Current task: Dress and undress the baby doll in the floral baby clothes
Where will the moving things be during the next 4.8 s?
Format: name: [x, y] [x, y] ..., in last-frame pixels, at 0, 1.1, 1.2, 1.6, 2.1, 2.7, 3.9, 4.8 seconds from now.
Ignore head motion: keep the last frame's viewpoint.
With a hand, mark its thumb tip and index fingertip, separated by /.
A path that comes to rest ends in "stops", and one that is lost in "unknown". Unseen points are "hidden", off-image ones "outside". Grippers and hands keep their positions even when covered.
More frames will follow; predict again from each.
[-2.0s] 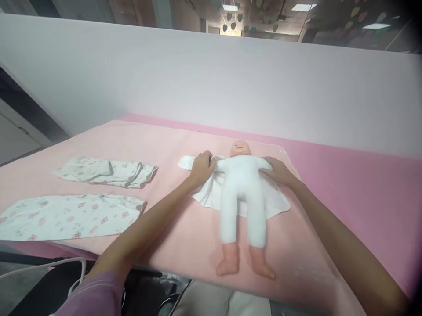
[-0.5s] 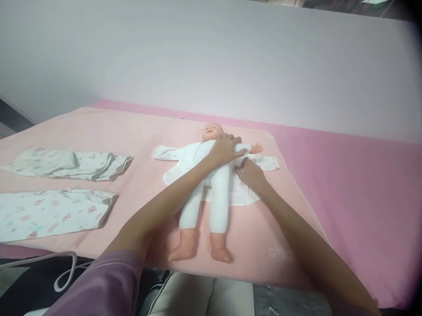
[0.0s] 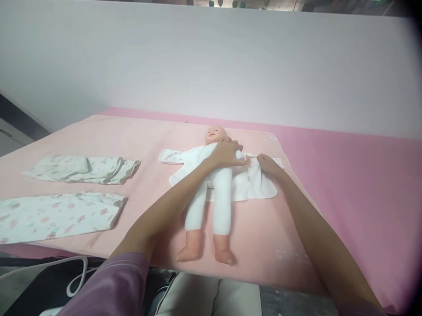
left hand: [247, 160]/[239, 158] [181, 165]/[183, 156] [182, 162]/[184, 155] [181, 161]/[179, 151] [194, 153]/[190, 158] [192, 189]/[193, 184] [204, 148]/[204, 143] outside

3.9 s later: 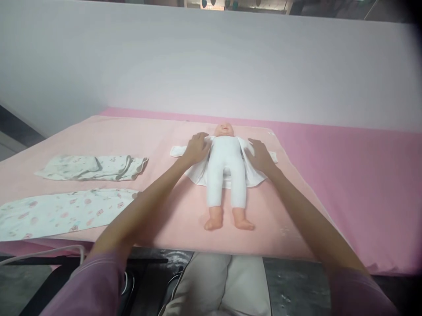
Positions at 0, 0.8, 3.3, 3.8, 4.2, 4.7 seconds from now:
black smartphone: hidden hidden [182, 282] [216, 266] stops
left hand: [209, 143]/[209, 139] outside [199, 307]/[188, 282] [206, 261]/[217, 251] stops
right hand: [246, 150]/[248, 141] [245, 296]/[246, 292] [204, 296]/[202, 270] [218, 268]/[218, 241] [214, 273]/[219, 242] [221, 276]/[220, 245]

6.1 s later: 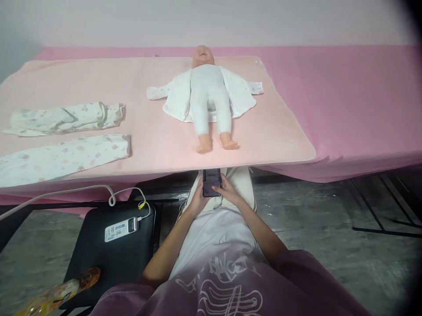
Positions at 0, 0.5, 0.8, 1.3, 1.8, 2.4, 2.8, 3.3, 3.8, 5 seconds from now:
left hand: [204, 180]/[210, 176] [206, 181]/[208, 175] [204, 179]/[209, 175] [205, 179]/[209, 175] [206, 180]/[209, 175] [208, 181]/[208, 174] [204, 180]/[210, 176] [204, 179]/[210, 176] [205, 180]/[210, 175] [213, 190]/[210, 177]

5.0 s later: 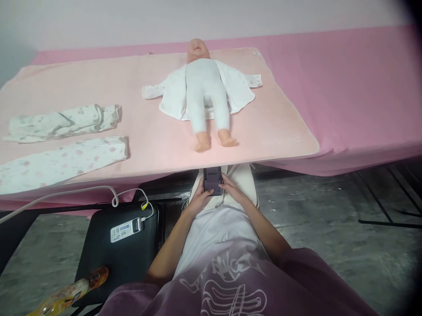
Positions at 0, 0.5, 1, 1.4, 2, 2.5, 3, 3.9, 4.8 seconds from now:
left hand: [213, 189]/[210, 175] [208, 183]/[209, 174] [207, 182]/[209, 174] [206, 180]/[210, 174] [208, 180]/[209, 174] [210, 183]/[209, 175] [210, 179]/[210, 175] [208, 181]/[210, 175] [211, 187]/[210, 175]
right hand: [218, 185]/[212, 172] [212, 189]/[211, 173] [211, 184]/[213, 174] [215, 181]/[212, 174] [215, 182]/[212, 172] [216, 183]/[212, 171] [216, 182]/[211, 172] [215, 177]/[214, 174] [213, 184]/[212, 173]

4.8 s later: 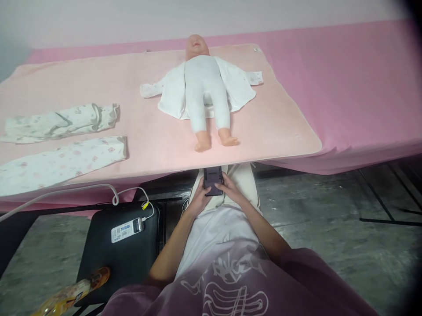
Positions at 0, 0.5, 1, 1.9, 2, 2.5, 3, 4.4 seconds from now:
left hand: [212, 186]/[210, 175] [211, 184]/[210, 175] [208, 179]/[210, 174] [206, 178]/[210, 175] [206, 179]/[210, 174] [207, 179]/[210, 174] [210, 182]/[210, 175] [205, 179]/[210, 176]
right hand: [214, 184]/[213, 173] [215, 184]/[212, 172] [216, 183]/[212, 172] [218, 178]/[214, 173] [218, 176]/[214, 174] [218, 176]/[213, 173] [216, 182]/[212, 172] [216, 193]/[213, 172]

